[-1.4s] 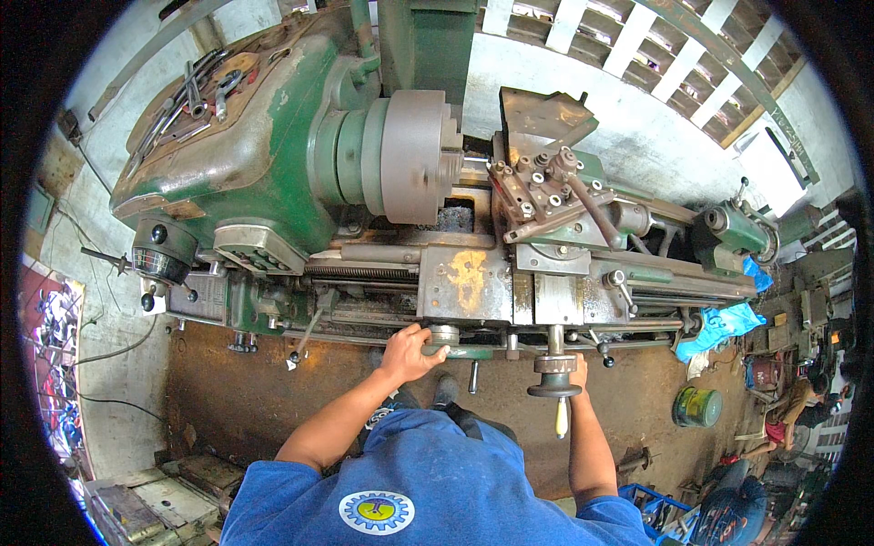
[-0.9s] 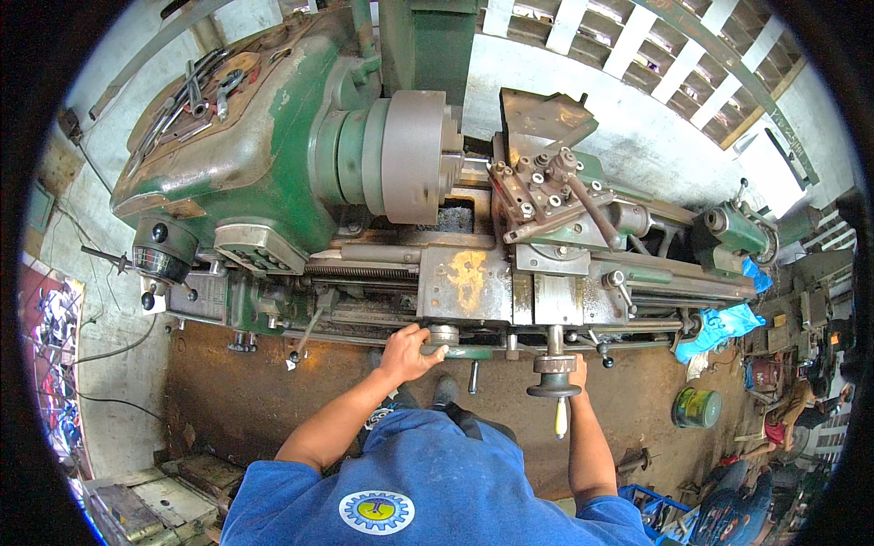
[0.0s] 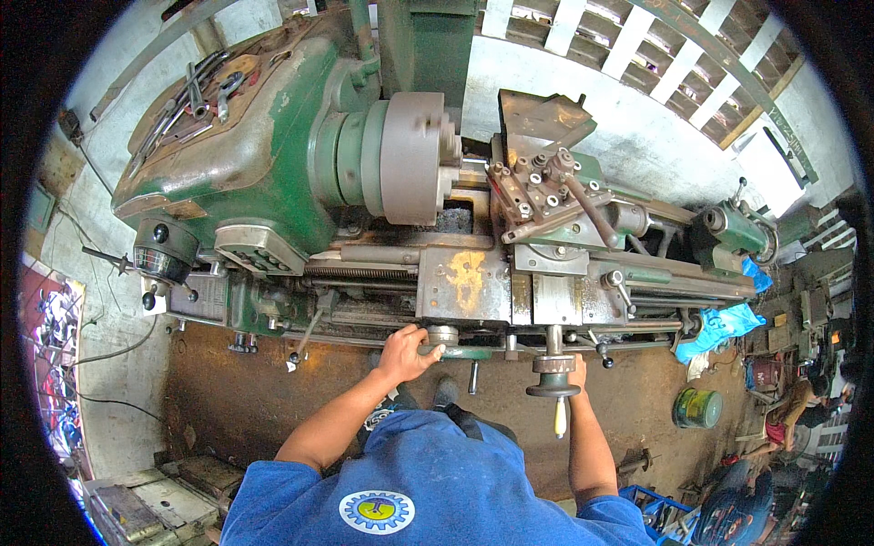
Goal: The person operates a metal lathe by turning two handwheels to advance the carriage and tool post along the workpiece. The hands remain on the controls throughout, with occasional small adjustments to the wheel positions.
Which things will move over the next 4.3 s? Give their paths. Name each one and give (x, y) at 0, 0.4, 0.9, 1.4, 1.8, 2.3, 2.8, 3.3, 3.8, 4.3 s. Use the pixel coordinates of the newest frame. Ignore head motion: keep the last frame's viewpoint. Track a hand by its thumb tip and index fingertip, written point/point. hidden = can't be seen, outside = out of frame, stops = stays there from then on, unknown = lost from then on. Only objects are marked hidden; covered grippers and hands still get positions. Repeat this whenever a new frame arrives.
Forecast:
right hand: (556, 358)/(563, 360) (556, 358)/(563, 359) (553, 359)/(560, 361) (571, 332)/(572, 337) (531, 362)/(568, 339) (529, 362)/(565, 341) (531, 360)/(564, 341) stops

